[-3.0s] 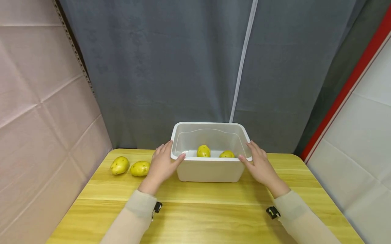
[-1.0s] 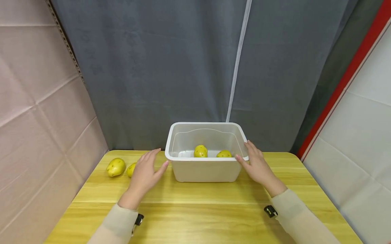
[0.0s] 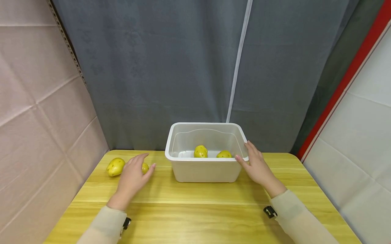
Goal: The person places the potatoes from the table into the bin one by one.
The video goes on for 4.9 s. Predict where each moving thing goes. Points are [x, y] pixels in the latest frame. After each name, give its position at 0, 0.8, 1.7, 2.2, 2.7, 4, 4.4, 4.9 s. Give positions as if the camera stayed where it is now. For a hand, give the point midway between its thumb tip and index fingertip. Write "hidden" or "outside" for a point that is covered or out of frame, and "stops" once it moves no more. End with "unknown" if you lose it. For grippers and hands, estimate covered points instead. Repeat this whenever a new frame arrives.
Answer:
left hand: [149, 160] [143, 161] [141, 165] [141, 165] [140, 166] [139, 168] stops

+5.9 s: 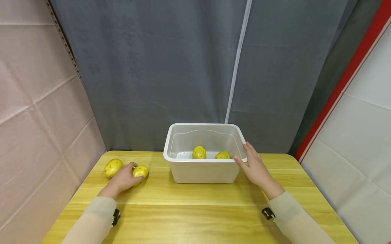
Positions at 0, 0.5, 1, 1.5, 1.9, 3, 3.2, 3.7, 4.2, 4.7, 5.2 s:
yellow potato: [139, 172] [140, 173] [139, 170] [140, 167] [141, 165] [141, 158] [142, 157] [142, 155] [143, 151] [144, 146] [147, 142]
left hand: [139, 174] [141, 172] [140, 169] [140, 166] [141, 164] [142, 159] [142, 157] [143, 155] [144, 152] [145, 146] [147, 141]

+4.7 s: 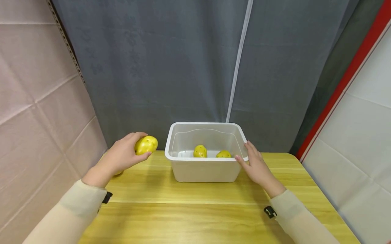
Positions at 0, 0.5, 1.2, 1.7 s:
yellow potato: [146, 145] [149, 141] [152, 134] [156, 131]
left hand: [147, 145] [149, 140] [153, 134] [156, 131]

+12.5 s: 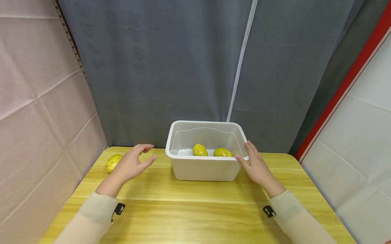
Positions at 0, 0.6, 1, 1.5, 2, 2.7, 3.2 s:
left hand: [153, 153] [145, 154] [138, 154] [128, 153] [122, 153] [116, 155] [115, 156]

